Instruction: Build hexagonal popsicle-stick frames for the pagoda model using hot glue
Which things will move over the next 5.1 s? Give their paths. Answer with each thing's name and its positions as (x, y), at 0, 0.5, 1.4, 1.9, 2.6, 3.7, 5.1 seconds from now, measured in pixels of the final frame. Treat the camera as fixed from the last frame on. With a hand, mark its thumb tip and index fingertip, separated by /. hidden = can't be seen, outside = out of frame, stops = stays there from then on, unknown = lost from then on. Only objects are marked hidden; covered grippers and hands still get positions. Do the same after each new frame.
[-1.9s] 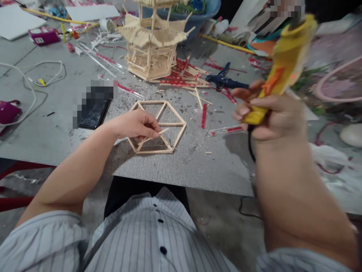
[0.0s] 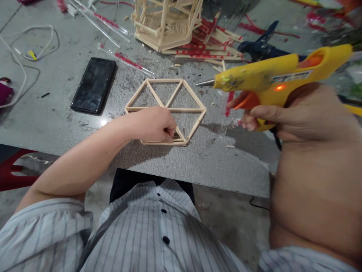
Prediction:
yellow hot glue gun: (273, 79) (274, 79) (273, 89) (266, 93) (253, 103) (238, 114) hidden
thin wooden stick: (166, 140) (166, 141) (165, 141) (164, 141) (163, 141) (162, 141) (165, 129)
left hand: (166, 139)/(165, 144) (166, 141)/(165, 144) (167, 140)/(165, 144) (167, 140)/(167, 145) (166, 141)/(159, 138) (167, 141)/(155, 135) (166, 127)/(154, 129)
right hand: (248, 113)/(245, 104) (250, 113)/(246, 103) (241, 122)/(241, 112) (246, 122)/(237, 116) (238, 125)/(222, 121) (226, 137)/(211, 129) unknown

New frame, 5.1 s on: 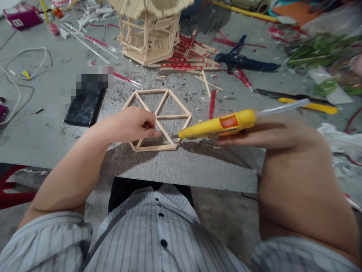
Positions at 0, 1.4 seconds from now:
left hand: (157, 135)/(146, 137) (150, 141)/(149, 147)

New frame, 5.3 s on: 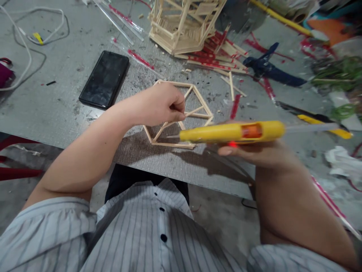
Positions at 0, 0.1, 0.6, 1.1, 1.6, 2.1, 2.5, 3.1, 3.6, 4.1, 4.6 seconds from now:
yellow hot glue gun: (238, 133) (270, 122) (269, 107) (244, 103) stops
thin wooden stick: (187, 114) (173, 125) (173, 140) (175, 141) stops
left hand: (181, 119)/(174, 122) (179, 124)/(174, 127) (176, 137)/(168, 142) (176, 139)/(166, 143) (177, 140)/(166, 143) (176, 140)/(165, 143) (177, 139)/(165, 143) (175, 139)/(163, 142) (175, 138)/(163, 141) (175, 140)/(162, 142) (182, 138)/(163, 141)
right hand: (213, 153)/(215, 139) (238, 143)/(236, 127) (255, 123)/(238, 120) (241, 112)/(219, 108) (234, 114)/(215, 113) stops

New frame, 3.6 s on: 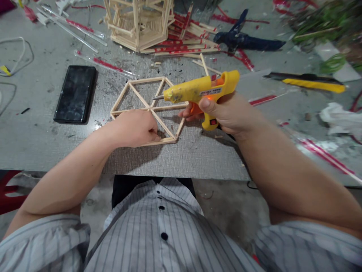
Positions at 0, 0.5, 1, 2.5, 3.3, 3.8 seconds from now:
yellow hot glue gun: (205, 91) (205, 91) (205, 91) (206, 89) (208, 88) (229, 71)
left hand: (157, 137)/(147, 142) (157, 139)/(146, 144) (162, 136)/(146, 143) (155, 141)/(147, 144) (154, 137)/(144, 142) (153, 129)/(144, 126)
right hand: (197, 102)/(186, 102) (196, 103)/(184, 104) (197, 103)/(186, 104) (199, 100)/(186, 105) (203, 98)/(188, 103) (235, 75)/(208, 89)

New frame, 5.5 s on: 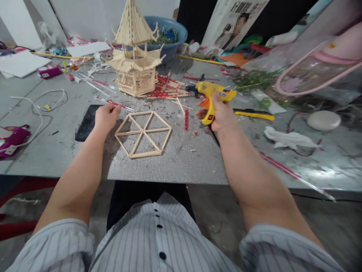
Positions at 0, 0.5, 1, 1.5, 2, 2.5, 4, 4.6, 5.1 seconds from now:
yellow hot glue gun: (212, 94) (213, 91) (212, 90) (208, 95) (207, 98) (206, 99) (204, 103) (203, 105) (214, 106)
thin wooden stick: (180, 106) (180, 106) (180, 106) (180, 106) (181, 96) (182, 85) (168, 137) (174, 144) (172, 133)
red and clear plastic wrapper: (187, 120) (187, 120) (187, 120) (187, 120) (179, 117) (186, 122) stops
left hand: (119, 109)/(117, 115) (130, 111)/(131, 111) (171, 108)/(177, 104) (177, 106)/(176, 103) (178, 109)/(175, 101) (179, 92)/(179, 97) (167, 138)/(160, 145) (160, 149)/(161, 151) (162, 140)/(161, 144)
right hand: (213, 90)/(204, 100) (203, 95)/(205, 100) (201, 97)/(202, 101) (198, 101)/(206, 104) (199, 103)/(204, 104) (198, 105)/(203, 105) (197, 109)/(203, 107) (199, 111)/(205, 107) (211, 100)/(210, 110)

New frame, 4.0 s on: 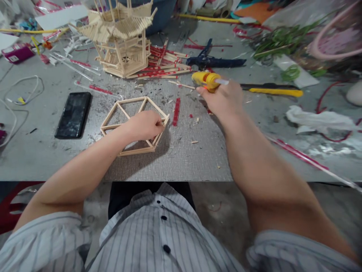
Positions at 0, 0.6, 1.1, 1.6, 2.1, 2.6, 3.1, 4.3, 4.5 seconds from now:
yellow hot glue gun: (207, 80) (206, 83) (220, 84) (223, 92) (224, 101) stops
thin wooden stick: (162, 128) (169, 137) (164, 125) (144, 103) (149, 97) (145, 95) (126, 87) (154, 122) (154, 133)
left hand: (161, 129)/(154, 138) (153, 143)/(155, 144) (153, 134)/(153, 138) (143, 115)/(141, 119) (162, 104)/(158, 114) (154, 85)/(157, 103) (128, 71)/(128, 89) (159, 123)/(154, 125) (158, 134)/(148, 139)
right hand: (198, 89)/(205, 86) (200, 92)/(207, 86) (216, 76)/(214, 89) (227, 81)/(239, 82) (148, 121)/(147, 122) (152, 111)/(159, 122) (207, 64)/(201, 98) (166, 106)/(181, 119) (163, 111)/(175, 119)

